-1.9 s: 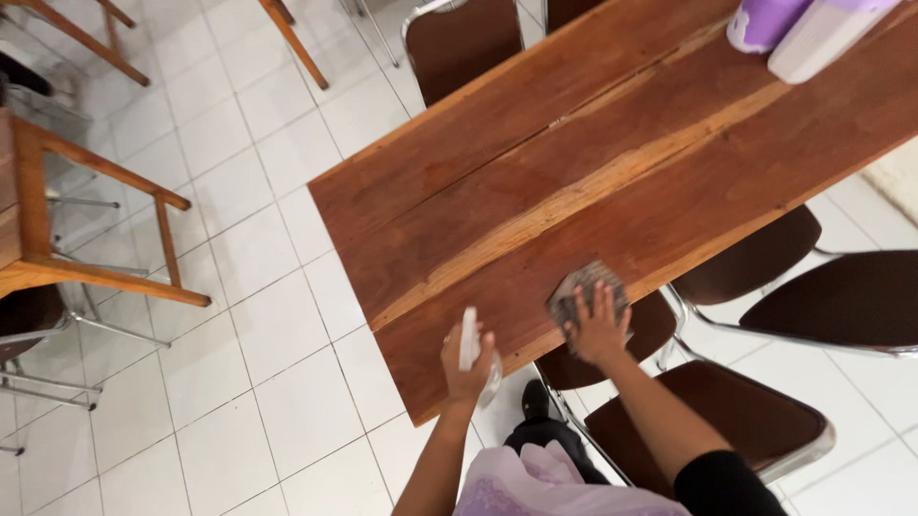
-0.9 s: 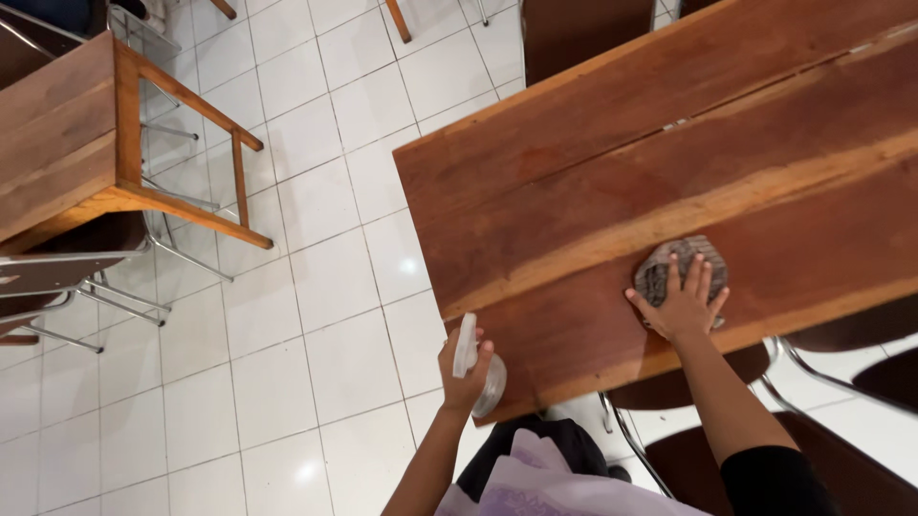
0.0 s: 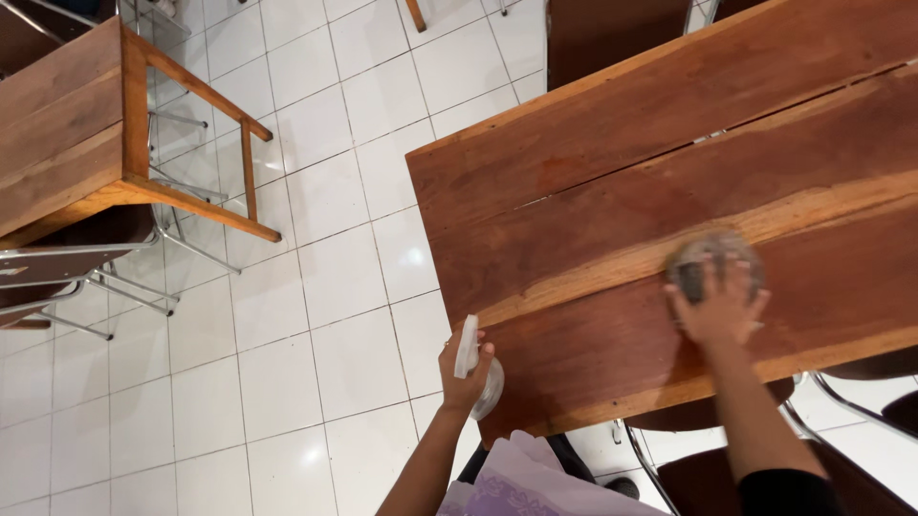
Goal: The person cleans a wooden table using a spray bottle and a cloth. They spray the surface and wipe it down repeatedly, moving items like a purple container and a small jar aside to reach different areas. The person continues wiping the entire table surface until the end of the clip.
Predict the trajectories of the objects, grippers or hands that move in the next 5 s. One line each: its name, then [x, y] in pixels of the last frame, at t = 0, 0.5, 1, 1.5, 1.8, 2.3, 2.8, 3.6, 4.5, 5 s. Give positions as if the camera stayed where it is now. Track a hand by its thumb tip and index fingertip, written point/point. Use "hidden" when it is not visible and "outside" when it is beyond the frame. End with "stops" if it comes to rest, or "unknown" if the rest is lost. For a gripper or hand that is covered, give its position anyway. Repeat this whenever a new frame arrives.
clear spray bottle: [479, 371] [533, 393] [572, 474] [605, 436] [643, 444] [783, 512] outside outside outside outside
grey checked cloth: [713, 272] [583, 351] [668, 346] [714, 326] [733, 308] [866, 293] [914, 255] outside outside [872, 135]
left hand: [490, 346]/[479, 330] [549, 370]/[539, 349] [580, 445]/[571, 422] [609, 408]/[593, 373] [646, 415]/[631, 386] [775, 475]/[736, 438] outside/[890, 406] outside outside outside
right hand: [664, 289]/[702, 255] [562, 381]/[573, 338] [639, 376]/[651, 335] [690, 341]/[708, 305] [714, 330]/[728, 293] [858, 316]/[858, 279] unknown

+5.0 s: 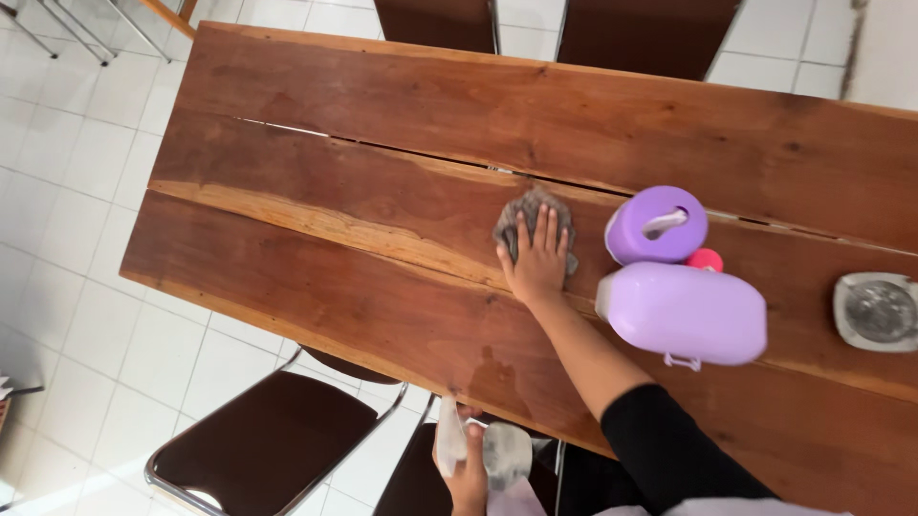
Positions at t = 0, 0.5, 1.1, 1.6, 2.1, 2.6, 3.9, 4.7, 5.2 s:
clear spray bottle: [488, 450] [470, 455] [464, 500] outside outside outside outside outside [561, 483]
grey checked cloth: [535, 231] [449, 298] [533, 294] [631, 369] [805, 416] stops
white container with lilac lid: [681, 314] [681, 314] [681, 314] [681, 314] [681, 314] [616, 292] [503, 219] stops
round purple tissue holder: [657, 228] [657, 228] [657, 228] [657, 228] [657, 228] [657, 228] [657, 228] [586, 161] [584, 161]
small jar with pink cap: [704, 262] [704, 262] [704, 262] [704, 262] [704, 262] [704, 262] [704, 262] [704, 262] [719, 231]
left hand: [475, 428]/[455, 401] [458, 430]/[448, 415] [450, 467]/[442, 451] [512, 512]/[499, 484] [523, 513]/[513, 485] [515, 497]/[502, 475] [510, 501]/[500, 485] [524, 492]/[511, 479] [547, 454]/[532, 438]
right hand: [499, 250]/[521, 215] [435, 327]/[426, 293] [509, 323]/[513, 285] [614, 402]/[607, 360] [739, 383]/[782, 329] [637, 346]/[676, 296] [572, 255]/[599, 203] [593, 175]/[619, 114] [695, 234]/[708, 210]

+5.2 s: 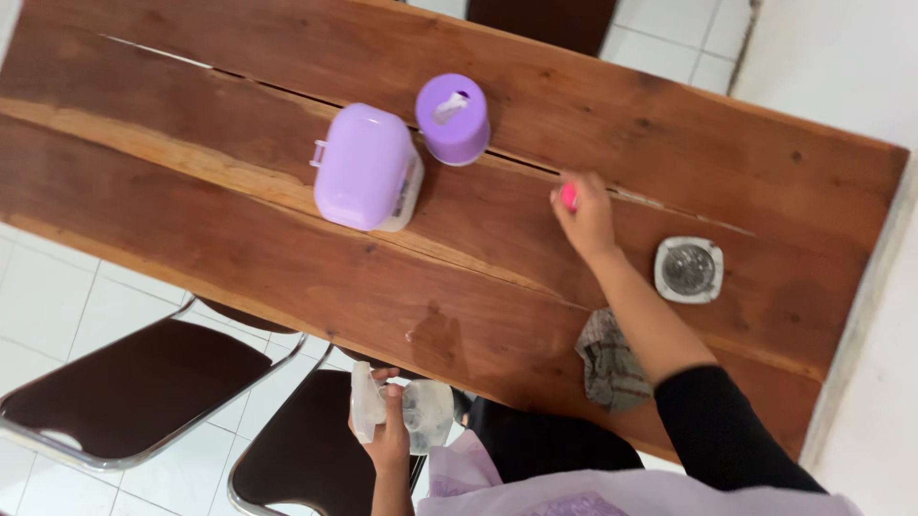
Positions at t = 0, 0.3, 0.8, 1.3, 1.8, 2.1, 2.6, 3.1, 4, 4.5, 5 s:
clear spray bottle: [406, 411] [409, 417] [395, 424] [387, 462] [382, 459] [388, 472] [389, 462] [432, 441] [409, 464] stops
grey checked cloth: [612, 360] [612, 360] [583, 334] [485, 206] [439, 241] [488, 222] [442, 334] [588, 267] [598, 381] [526, 320] [495, 220]
small jar with pink cap: [569, 196] [605, 172] stops
left hand: [395, 387]/[386, 374] [400, 393]/[392, 379] [387, 398]/[380, 385] [370, 439]/[366, 430] [368, 438]/[362, 428] [376, 450]/[367, 437] [383, 436]/[373, 421] [428, 415]/[418, 397] [408, 433]/[405, 412] [397, 430]/[391, 408] [388, 441]/[374, 424]
right hand: [553, 198]/[564, 176] [586, 186]/[623, 145] [563, 331]/[577, 289] [471, 202]/[489, 173] [427, 240]/[435, 194] [473, 227]/[477, 181] [431, 339]/[428, 295] [571, 261]/[596, 226] [588, 366]/[598, 337] [506, 334]/[529, 290] [468, 251]/[484, 204]

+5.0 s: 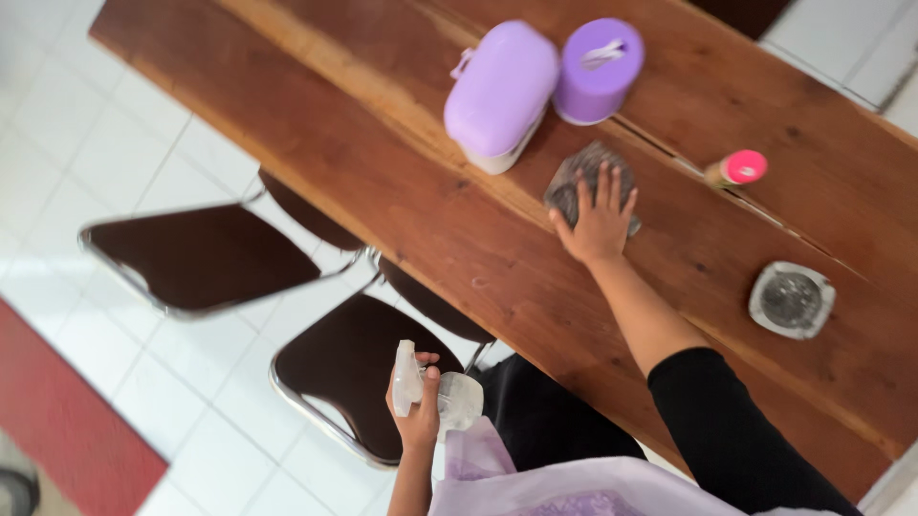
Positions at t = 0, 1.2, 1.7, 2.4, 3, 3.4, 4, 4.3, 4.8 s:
clear spray bottle: [440, 393] [403, 441] [392, 447] [415, 419] [469, 401] [514, 392] [520, 383] [488, 398] [473, 408]
grey checked cloth: [591, 191] [496, 308] [509, 312] [581, 304] [600, 360] [708, 398] [801, 504] [764, 500] [655, 396]
left hand: [433, 370]/[421, 351] [395, 413]/[386, 396] [382, 419]/[374, 404] [416, 391]/[408, 369] [479, 375]/[479, 350] [529, 365]/[529, 332] [541, 363]/[541, 335] [506, 375]/[507, 350] [487, 380]/[488, 349]
right hand: [551, 215]/[581, 173] [483, 333]/[484, 294] [498, 338]/[495, 298] [554, 307]/[572, 273] [564, 354]/[593, 331] [665, 373]/[699, 357] [769, 461]/[809, 482] [735, 453]/[776, 480] [610, 370]/[650, 358]

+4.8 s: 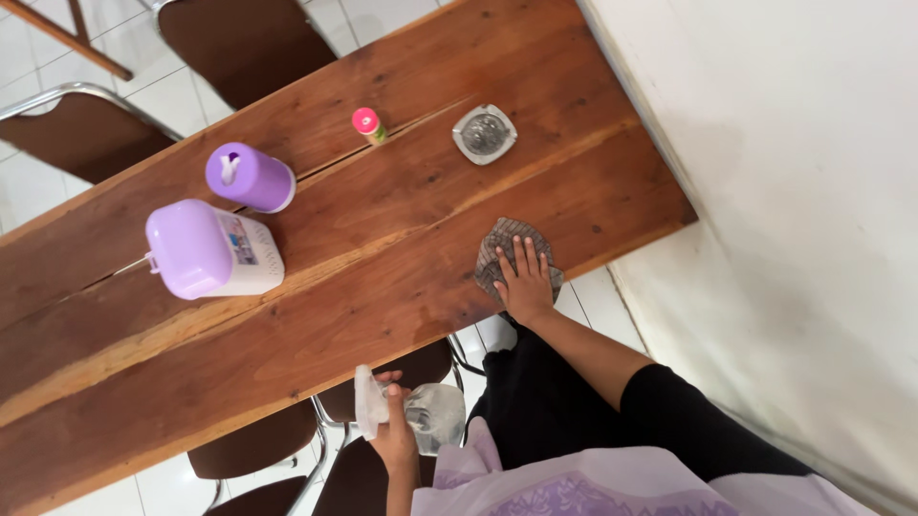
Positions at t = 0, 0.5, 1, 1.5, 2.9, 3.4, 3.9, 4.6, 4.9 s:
clear spray bottle: [413, 413] [418, 360] [408, 348] [409, 375] [400, 364] [395, 351] [389, 344] [384, 363] [393, 362]
grey checked cloth: [515, 262] [485, 239] [485, 246] [485, 246] [485, 246] [480, 232] [354, 144] [379, 125] [351, 137]
small jar with pink cap: [369, 125] [369, 125] [369, 125] [369, 125] [330, 206] stops
square metal ashtray: [483, 135] [483, 135] [475, 135] [322, 236] [312, 242] stops
left hand: [393, 386]/[379, 370] [400, 336]/[379, 321] [391, 328]/[377, 323] [389, 360]/[382, 360] [385, 348]/[379, 348] [380, 332]/[373, 329] [370, 329]/[361, 329] [362, 348]/[351, 346] [372, 348]/[352, 347]
right hand: [495, 284]/[500, 249] [471, 230]/[476, 198] [466, 173]/[473, 103] [351, 263]/[298, 221] [342, 224]/[318, 181] [468, 265]/[451, 234] [346, 170]/[326, 150] [365, 149]/[347, 126] [341, 168]/[319, 147]

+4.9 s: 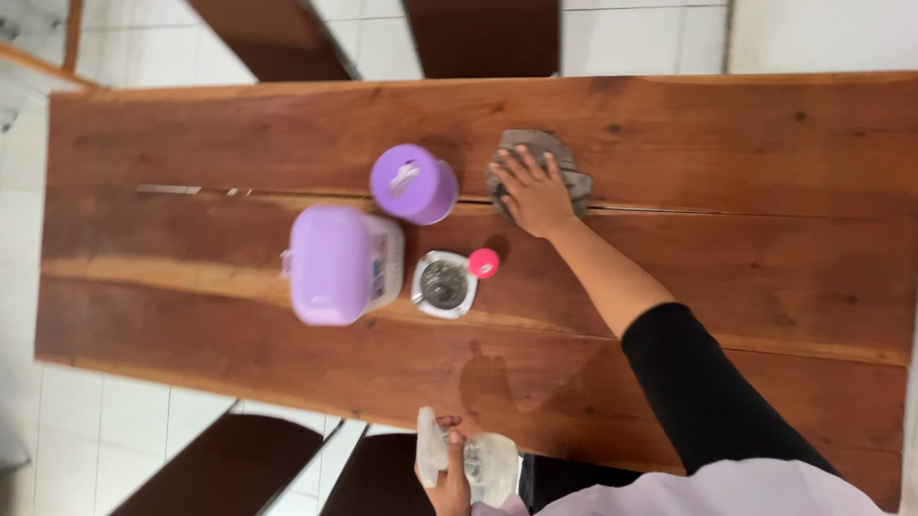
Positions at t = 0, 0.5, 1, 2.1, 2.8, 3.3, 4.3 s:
clear spray bottle: [470, 460] [508, 415] [524, 406] outside outside outside outside
grey checked cloth: [538, 176] [743, 116] [873, 249] [508, 399] [432, 408] outside outside
brown chair with chrome frame: [380, 476] [380, 476] [380, 476] [380, 476] [380, 476] [393, 513] outside
left hand: [456, 435]/[434, 411] [504, 386]/[489, 369] [524, 378]/[510, 351] outside outside outside outside
right hand: [506, 198]/[495, 164] [697, 118]/[711, 79] [829, 233]/[872, 201] [503, 440]/[476, 393] [450, 424]/[416, 428] outside outside

